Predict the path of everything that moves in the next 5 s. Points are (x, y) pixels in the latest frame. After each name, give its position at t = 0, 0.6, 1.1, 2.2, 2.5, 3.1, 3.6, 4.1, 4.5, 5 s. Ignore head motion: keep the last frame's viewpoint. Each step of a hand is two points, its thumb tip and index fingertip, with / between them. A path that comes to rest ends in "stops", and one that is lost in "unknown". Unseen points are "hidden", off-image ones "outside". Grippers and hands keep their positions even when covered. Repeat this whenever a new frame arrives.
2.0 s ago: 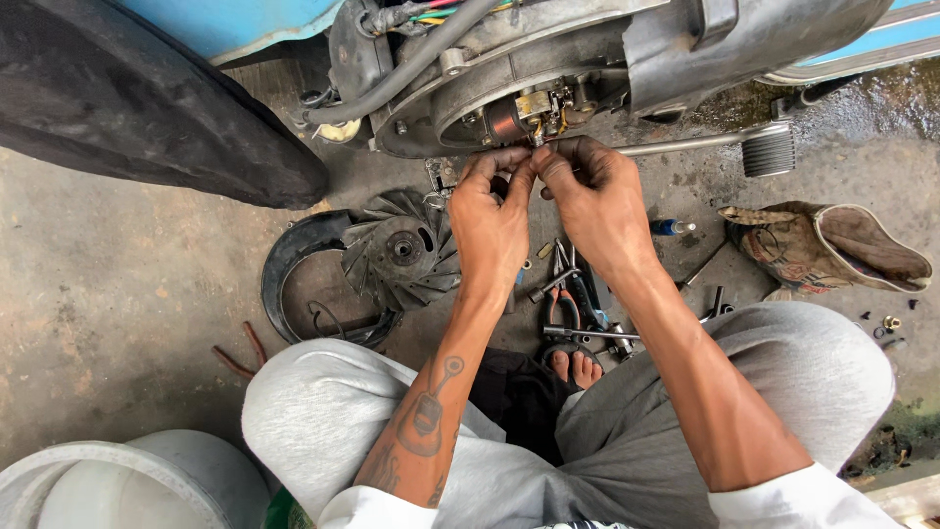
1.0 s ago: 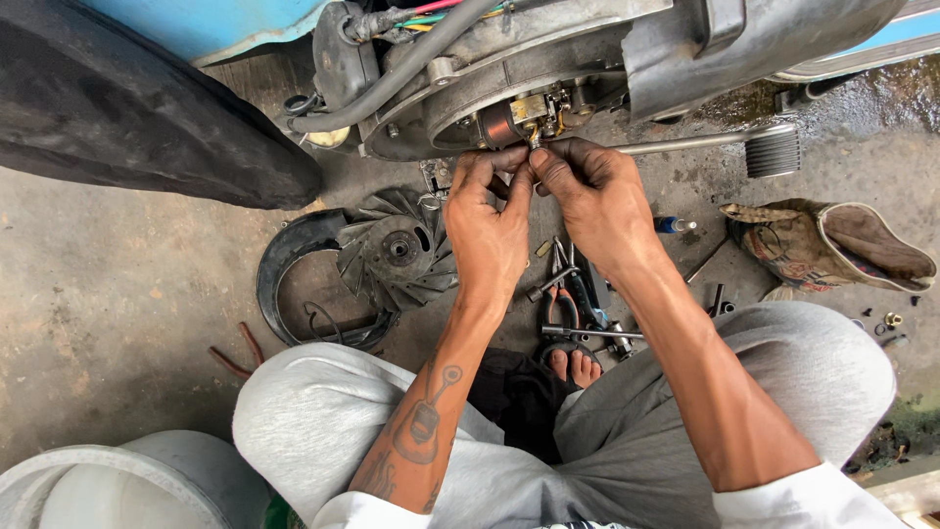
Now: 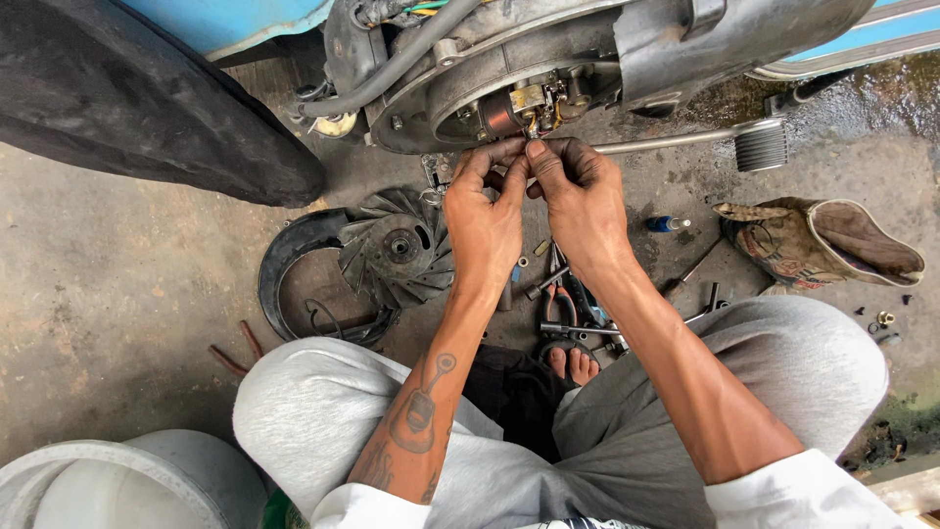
left hand: (522, 153)/(519, 139) (527, 152)/(520, 142) (527, 148)/(524, 140) (526, 148)/(522, 136) (527, 150)/(523, 139) (529, 148)/(523, 136) (531, 151)/(525, 137) (524, 152)/(520, 140) (523, 155)/(526, 142) (538, 146)/(538, 153)
right hand: (533, 140)/(522, 158) (536, 143)/(530, 161) (535, 148)/(533, 164) (534, 148)/(535, 158) (533, 147)/(536, 159) (535, 142)/(536, 159) (539, 139)/(541, 153) (531, 147)/(534, 157) (533, 150)/(546, 154) (530, 155)/(550, 150)

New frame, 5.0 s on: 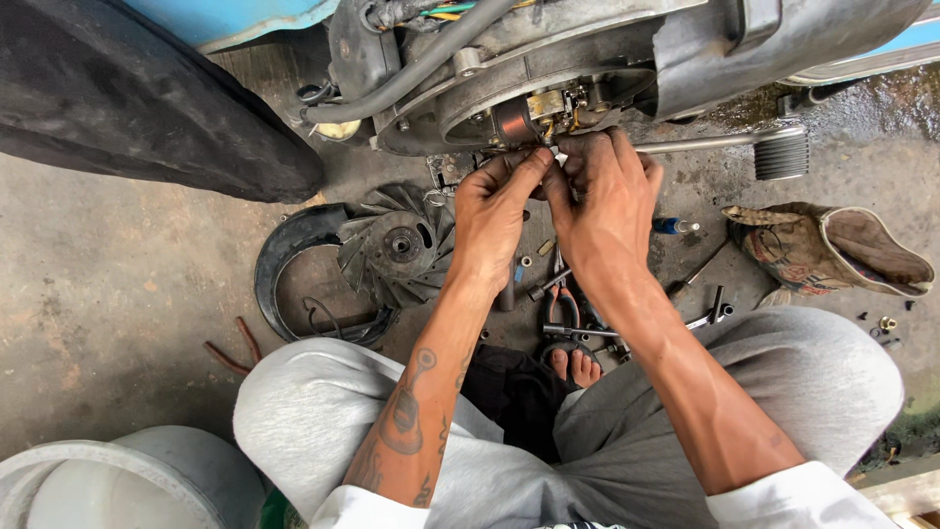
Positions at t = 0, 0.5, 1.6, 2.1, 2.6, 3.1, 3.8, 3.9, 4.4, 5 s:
left hand: (553, 152)/(552, 158) (541, 154)/(548, 158) (550, 144)/(551, 145) (556, 156)/(562, 157) (534, 141)/(545, 160) (534, 141)/(552, 162) (539, 156)/(540, 147) (539, 154)/(540, 149) (548, 160)/(543, 153) (538, 153)/(538, 146)
right hand: (544, 162)/(566, 156) (550, 158)/(562, 147) (553, 150)/(558, 145) (560, 161)/(567, 152) (538, 149)/(556, 136) (542, 163)/(567, 152) (545, 142)/(542, 166) (550, 142)/(547, 169) (553, 144)/(542, 166) (562, 143)/(545, 164)

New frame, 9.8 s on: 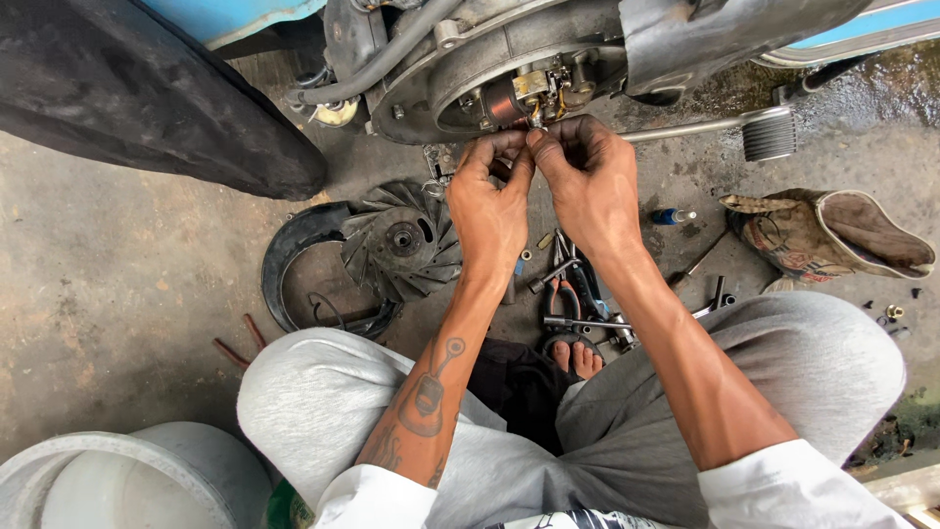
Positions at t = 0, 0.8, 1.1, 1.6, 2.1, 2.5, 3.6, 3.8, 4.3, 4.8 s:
right hand: (535, 132)/(536, 147) (541, 130)/(533, 144) (542, 126)/(535, 140) (546, 132)/(538, 148) (544, 130)/(535, 142) (541, 134)/(539, 141) (539, 132)/(537, 145) (542, 133)/(536, 147) (544, 136)/(536, 150) (556, 138)/(540, 155)

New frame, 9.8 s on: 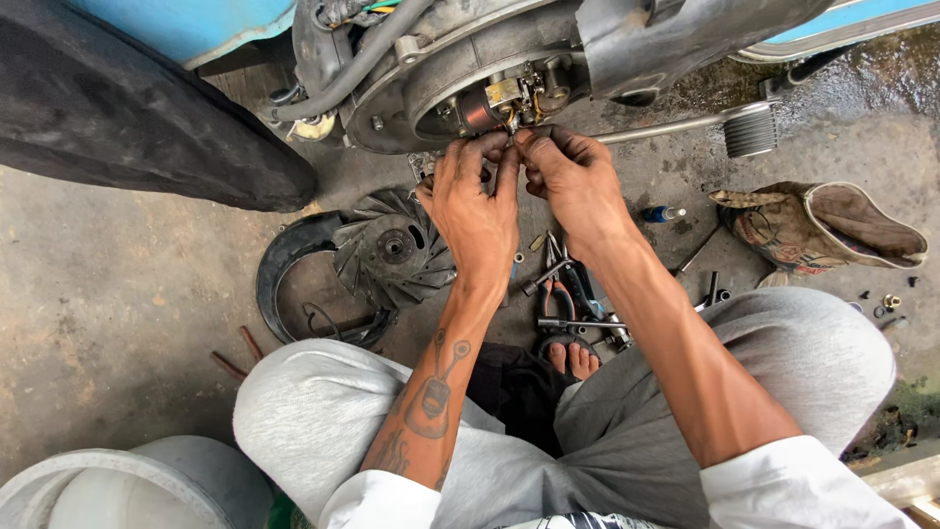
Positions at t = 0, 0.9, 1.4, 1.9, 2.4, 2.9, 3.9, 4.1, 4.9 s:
left hand: (514, 147)/(506, 139) (521, 143)/(506, 139) (519, 146)/(511, 141) (509, 152)/(506, 147) (513, 147)/(504, 131) (508, 145)/(509, 130) (521, 221)/(512, 197) (519, 260)/(517, 258) (538, 445)/(515, 426)
right hand: (518, 138)/(515, 146) (543, 132)/(525, 145) (537, 136)/(516, 146) (551, 140)/(529, 153) (525, 128)/(512, 151) (526, 138)/(515, 161) (537, 231)/(535, 231) (544, 277)/(549, 269) (535, 442)/(537, 408)

